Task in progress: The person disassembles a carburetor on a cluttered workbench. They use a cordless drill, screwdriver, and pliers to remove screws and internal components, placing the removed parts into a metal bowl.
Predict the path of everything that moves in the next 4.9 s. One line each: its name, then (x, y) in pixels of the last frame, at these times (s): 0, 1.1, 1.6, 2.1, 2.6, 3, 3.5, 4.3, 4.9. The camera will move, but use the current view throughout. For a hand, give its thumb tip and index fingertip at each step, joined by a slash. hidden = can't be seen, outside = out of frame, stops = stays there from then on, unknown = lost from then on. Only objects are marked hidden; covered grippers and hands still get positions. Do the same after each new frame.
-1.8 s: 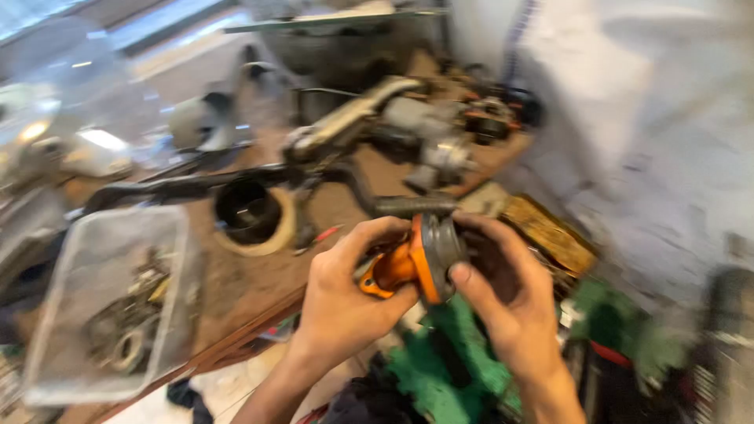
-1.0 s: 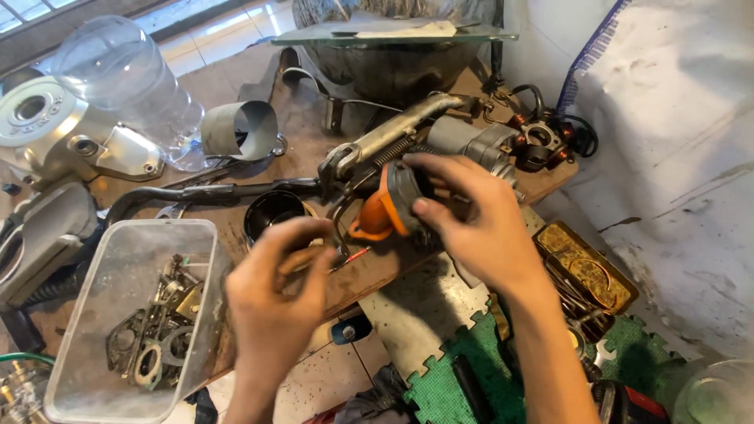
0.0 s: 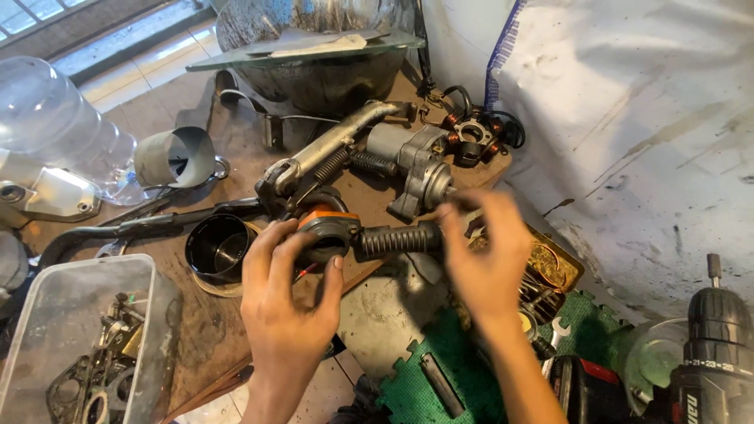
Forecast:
left hand: (333, 258)/(306, 235) (469, 369)/(466, 349) (447, 367)/(448, 352) (214, 383)/(194, 381) outside outside (377, 317)/(371, 294) outside outside
right hand: (444, 207)/(456, 197) (420, 196)/(456, 157) (439, 190)/(474, 156) (277, 278)/(276, 251) (148, 390)/(107, 351) (259, 368)/(231, 341) (396, 299)/(399, 264) outside outside

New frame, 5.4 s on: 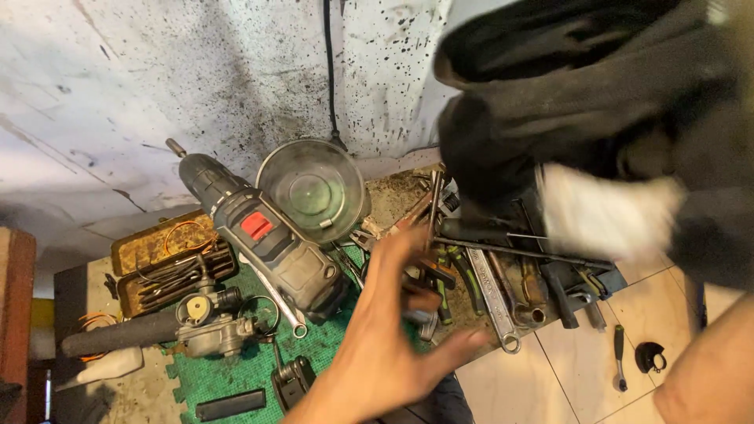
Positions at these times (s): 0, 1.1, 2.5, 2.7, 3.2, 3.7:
black cordless drill: (259, 236) (259, 236) (342, 305) (341, 314) (369, 345) (359, 346)
small metal socket bit: (174, 147) (174, 147) (209, 190) (210, 196) (268, 209) (265, 209)
black cloth: (601, 130) (482, 252) (435, 243) stops
left hand: (481, 342)/(427, 227) outside (231, 200)/(232, 211) (246, 207)/(250, 214) (290, 237)/(296, 245) (279, 236)/(286, 244)
right hand: (685, 183)/(740, 138) (478, 231)/(499, 216) (379, 310)/(369, 261) (385, 335)/(371, 267) (388, 297)/(379, 284) (390, 317)/(364, 283)

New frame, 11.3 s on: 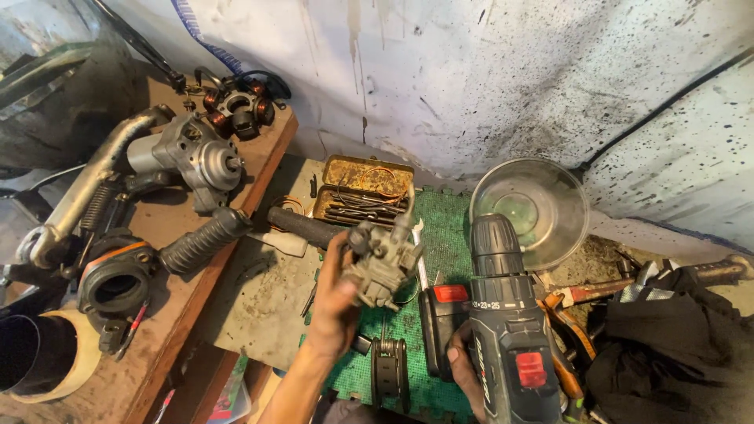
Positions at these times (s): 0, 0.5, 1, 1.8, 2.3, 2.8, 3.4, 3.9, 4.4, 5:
black cordless drill: hidden hidden hidden (662, 188) (538, 210) (331, 228) (181, 316) (194, 317) (191, 317) (206, 295)
metal carburetor: (383, 261) (418, 237) (352, 258) (392, 271) (403, 241) (412, 241) (424, 242) stops
left hand: (367, 287)/(360, 232) (330, 230)/(403, 206) (359, 294)/(327, 222) (405, 305)/(377, 244) (383, 289)/(373, 223) (158, 403)/(73, 276) (153, 402)/(83, 391) (173, 389)/(112, 386) (166, 407)/outside (198, 346)/(119, 335)

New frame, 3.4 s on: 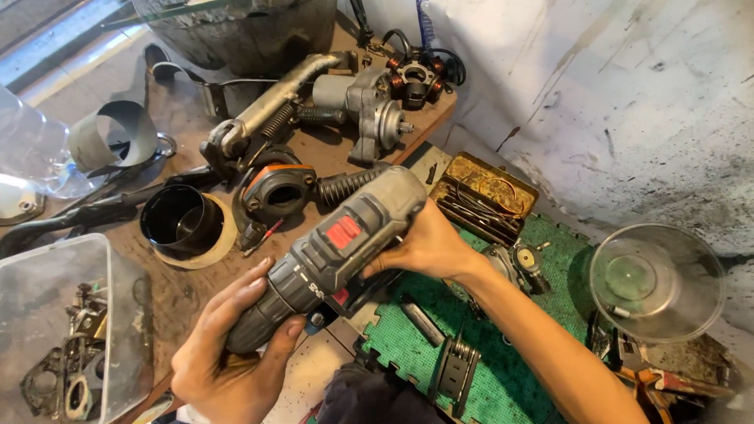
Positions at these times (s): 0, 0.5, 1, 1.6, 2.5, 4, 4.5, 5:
black cordless drill: (336, 250) (336, 255) (330, 253) (350, 239) (350, 218) stops
small metal socket bit: hidden hidden hidden hidden hidden (606, 361) (584, 293) (584, 293)
metal carburetor: (514, 271) (514, 271) (514, 271) (514, 271) (514, 271) (477, 282) (568, 209) (507, 201)
round bowl: (656, 283) (656, 283) (656, 283) (656, 283) (656, 283) (646, 330) (621, 274) (622, 269)
silver combination wrench: (582, 317) (582, 317) (582, 317) (582, 317) (582, 317) (582, 317) (582, 317) (543, 316)
left hand: (306, 316)/(263, 280) (309, 311)/(269, 284) (310, 326)/(268, 321) (351, 284)/(305, 245) (631, 307)/(639, 272) (560, 334)/(577, 256) (686, 243)/(679, 161) (521, 181)/(573, 165)
right hand: (366, 275)/(363, 199) (361, 273)/(356, 221) (377, 262)/(372, 222) (380, 262)/(377, 234) (654, 337)/(688, 318) (643, 398)/(668, 385) (615, 334)/(648, 310) (525, 363)/(543, 343)

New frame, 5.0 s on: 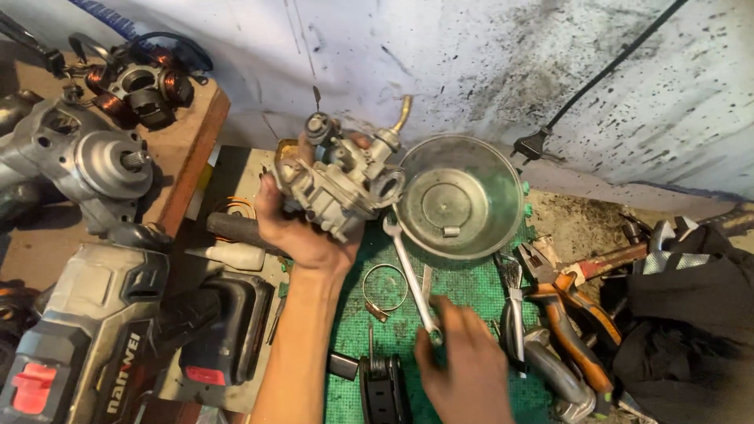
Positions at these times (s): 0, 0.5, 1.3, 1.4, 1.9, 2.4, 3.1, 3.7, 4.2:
black cloth: (689, 336) (689, 336) (689, 336) (689, 336) (689, 336) (689, 336) outside hidden hidden
metal carburetor: (342, 177) (354, 185) (377, 198) (376, 199) (377, 209) (389, 198) (361, 207) (347, 210) (514, 338)
silver combination wrench: (412, 280) (403, 315) stops
black folding hex key set: (382, 390) (382, 390) (454, 319) (482, 310) (469, 310) (457, 309) (457, 309) (457, 309) hidden
left hand: (259, 179)/(322, 125) (285, 191)/(332, 131) (328, 197)/(363, 128) (329, 200)/(362, 128) (327, 208)/(359, 132) (333, 188)/(375, 136) (321, 202)/(394, 138) (345, 211)/(392, 148) (697, 400)/(575, 266)
right hand: (422, 336)/(433, 302) (415, 383)/(414, 351) (456, 341)/(473, 333) (467, 336)/(484, 330) (415, 296)/(441, 269) (473, 365)/(490, 345) (718, 342)/outside unknown

